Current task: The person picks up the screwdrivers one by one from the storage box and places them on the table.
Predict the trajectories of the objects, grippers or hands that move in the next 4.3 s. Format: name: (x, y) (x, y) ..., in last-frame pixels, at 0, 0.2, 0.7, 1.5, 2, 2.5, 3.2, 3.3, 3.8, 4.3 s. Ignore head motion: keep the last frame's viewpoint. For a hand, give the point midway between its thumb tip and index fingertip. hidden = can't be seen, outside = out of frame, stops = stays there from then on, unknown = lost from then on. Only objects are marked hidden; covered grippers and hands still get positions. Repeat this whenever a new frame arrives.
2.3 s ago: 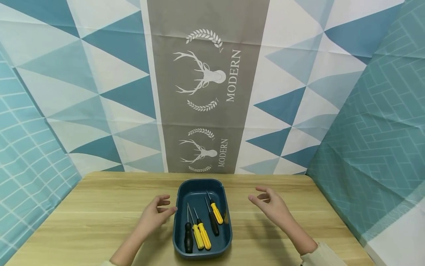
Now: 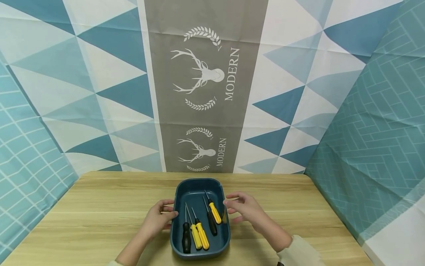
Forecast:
right hand: (221, 201) (217, 202) (212, 204) (205, 212) (200, 215) (196, 219) (193, 224) (193, 224) (193, 227) (193, 228)

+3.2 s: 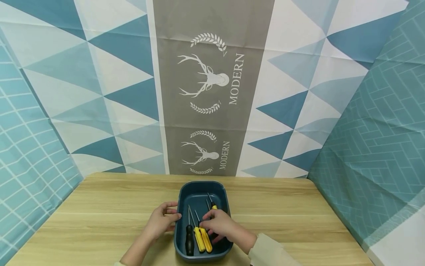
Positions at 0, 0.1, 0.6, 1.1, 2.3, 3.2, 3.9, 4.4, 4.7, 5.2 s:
right hand: (197, 226) (197, 226) (196, 229) (197, 230) (197, 235) (196, 234) (197, 233) (195, 232) (195, 231) (196, 227)

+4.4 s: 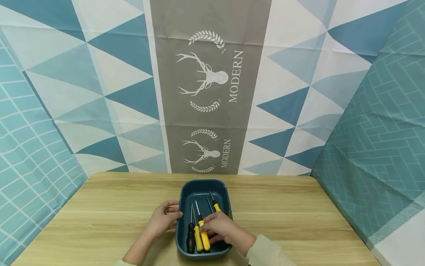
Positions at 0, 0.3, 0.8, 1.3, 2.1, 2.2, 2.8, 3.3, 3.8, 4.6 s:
yellow screwdriver with black collar: (203, 230) (203, 228) (204, 226) (205, 224) (208, 221) (208, 221) (211, 220) (213, 219) (214, 219) (220, 217)
right hand: (196, 230) (196, 229) (196, 225) (199, 223) (201, 220) (201, 220) (204, 218) (206, 218) (207, 217) (213, 215)

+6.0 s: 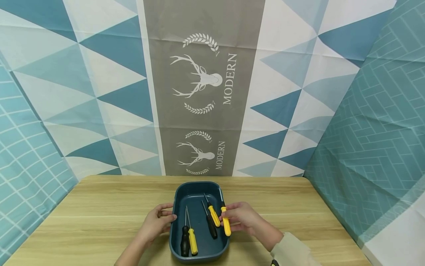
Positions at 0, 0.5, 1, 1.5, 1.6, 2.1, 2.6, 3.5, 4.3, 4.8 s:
yellow screwdriver with black collar: (225, 216) (228, 215) (233, 216) (234, 217) (234, 217) (236, 220) (237, 223) (239, 225) stops
right hand: (219, 214) (223, 213) (227, 213) (229, 214) (229, 216) (231, 219) (231, 222) (234, 226) stops

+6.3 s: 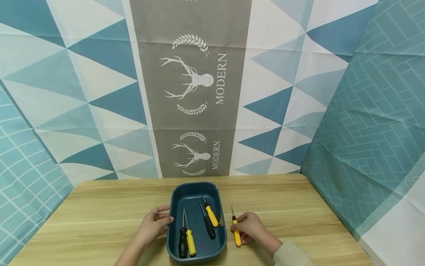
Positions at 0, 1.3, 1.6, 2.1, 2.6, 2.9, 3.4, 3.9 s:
right hand: (230, 229) (233, 222) (236, 218) (240, 214) (240, 209) (240, 208) (238, 207) (236, 207)

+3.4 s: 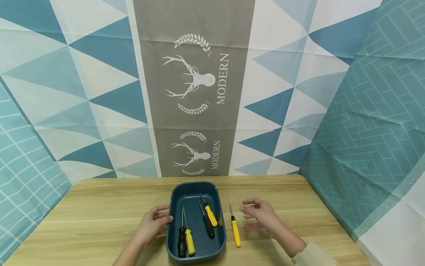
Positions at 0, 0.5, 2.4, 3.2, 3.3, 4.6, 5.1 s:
right hand: (238, 207) (236, 207) (217, 212) (211, 214) (209, 215) (195, 222) (192, 221)

